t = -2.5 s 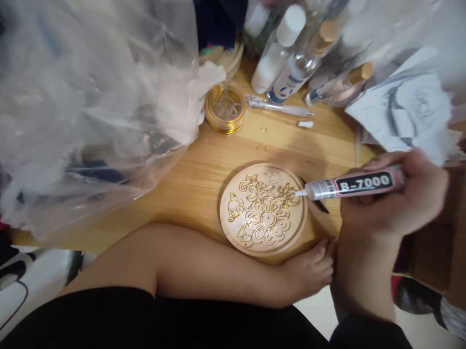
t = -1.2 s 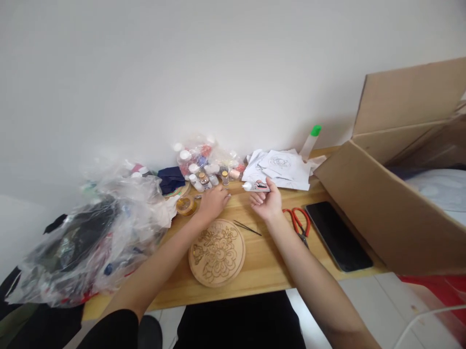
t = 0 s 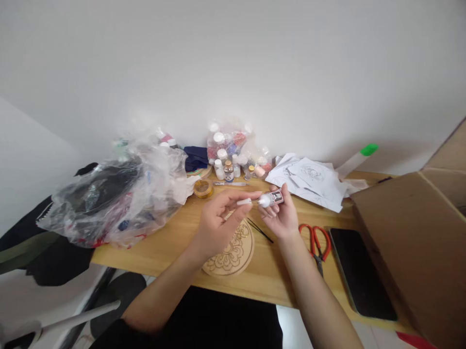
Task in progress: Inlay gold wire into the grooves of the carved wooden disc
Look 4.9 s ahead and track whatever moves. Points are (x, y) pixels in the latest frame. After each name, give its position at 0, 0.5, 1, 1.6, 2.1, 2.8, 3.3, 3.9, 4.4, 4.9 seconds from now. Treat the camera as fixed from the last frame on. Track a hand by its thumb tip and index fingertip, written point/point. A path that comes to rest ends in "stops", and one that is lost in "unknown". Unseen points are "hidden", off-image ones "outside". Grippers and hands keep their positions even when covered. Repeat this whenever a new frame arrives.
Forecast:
small white glue cap: (245, 202) (248, 207) (247, 206) (245, 203) (246, 203) (238, 194) (236, 192) (240, 188) stops
black tweezers: (261, 231) (261, 231) (261, 231) (261, 231) (261, 231) (261, 231) (261, 231) (261, 231) (261, 231) (256, 210)
left hand: (249, 206)/(253, 199) (251, 214)/(259, 202) (251, 213)/(258, 203) (249, 207)/(258, 199) (251, 209)/(258, 202) (238, 196)/(245, 194) (245, 199)/(251, 186) (261, 194)/(266, 192) (278, 309)/(283, 276) (277, 305)/(289, 286)
right hand: (283, 182)/(274, 192) (283, 186)/(275, 192) (283, 181)/(275, 192) (283, 181)/(274, 191) (282, 182)/(274, 192) (289, 178)/(275, 190) (290, 179)/(274, 190) (342, 185)/(323, 188) (298, 197)/(294, 198) (259, 215)/(260, 220)

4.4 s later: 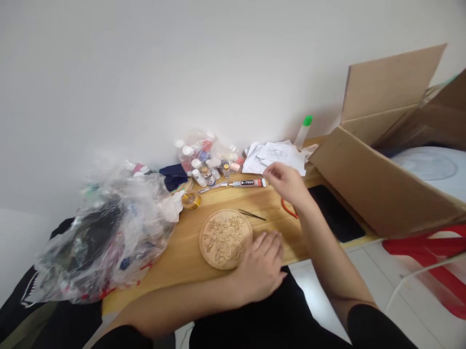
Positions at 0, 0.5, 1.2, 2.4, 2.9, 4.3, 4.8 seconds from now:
black tweezers: (252, 214) (241, 199) (215, 185) (229, 191) (231, 188) (220, 192) (220, 192)
left hand: (285, 267)/(280, 241) (284, 266)/(287, 247) (284, 269)/(290, 257) stops
right hand: (267, 175)/(265, 177) (245, 203)/(248, 207) (212, 187)/(214, 185) (221, 196)/(221, 193) (222, 194)/(223, 191) (212, 196)/(211, 194) (212, 196)/(212, 195)

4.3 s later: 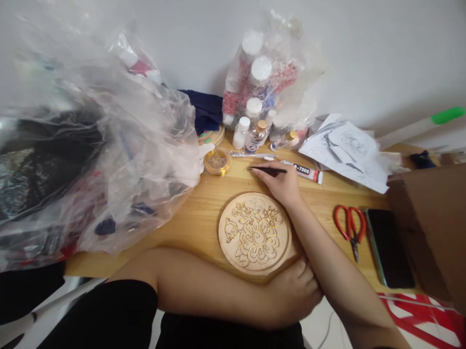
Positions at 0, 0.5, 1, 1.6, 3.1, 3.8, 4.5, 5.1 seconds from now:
black tweezers: (268, 170) (267, 170) (293, 188) (290, 218) (283, 220) stops
tiny bent gold wire piece: hidden (247, 169) (266, 182) (264, 205) (258, 206) stops
left hand: (320, 295)/(321, 281) (320, 295)/(321, 280) (319, 293)/(326, 273) (316, 290)/(328, 276) (305, 285)/(320, 276) (313, 283)/(327, 271) (313, 285)/(325, 272) (312, 287)/(328, 275)
right hand: (252, 170)/(252, 167) (253, 170)/(252, 169) (272, 187)/(269, 185) (272, 214)/(269, 209) (267, 216)/(263, 212) (267, 220)/(266, 214) stops

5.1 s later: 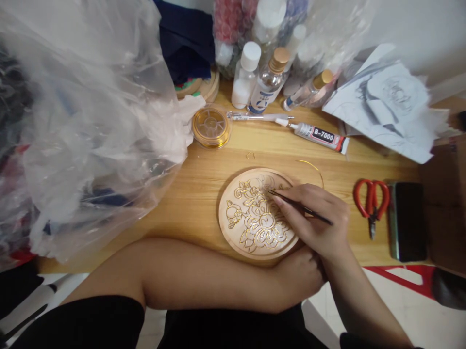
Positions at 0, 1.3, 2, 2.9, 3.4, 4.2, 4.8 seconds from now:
black tweezers: (300, 207) (301, 208) (298, 206) (305, 206) (308, 202) (369, 164) (286, 154)
left hand: (324, 268)/(339, 253) (327, 266)/(340, 251) (325, 265)/(339, 253) (324, 267)/(336, 252) (328, 269)/(339, 253) (328, 272)/(340, 252) (333, 273)/(338, 252)
right hand: (279, 202)/(277, 198) (278, 202)/(276, 199) (278, 203)/(275, 199) (281, 202)/(281, 198) (283, 199)/(283, 195) (316, 167)/(317, 159) (263, 157)/(262, 153)

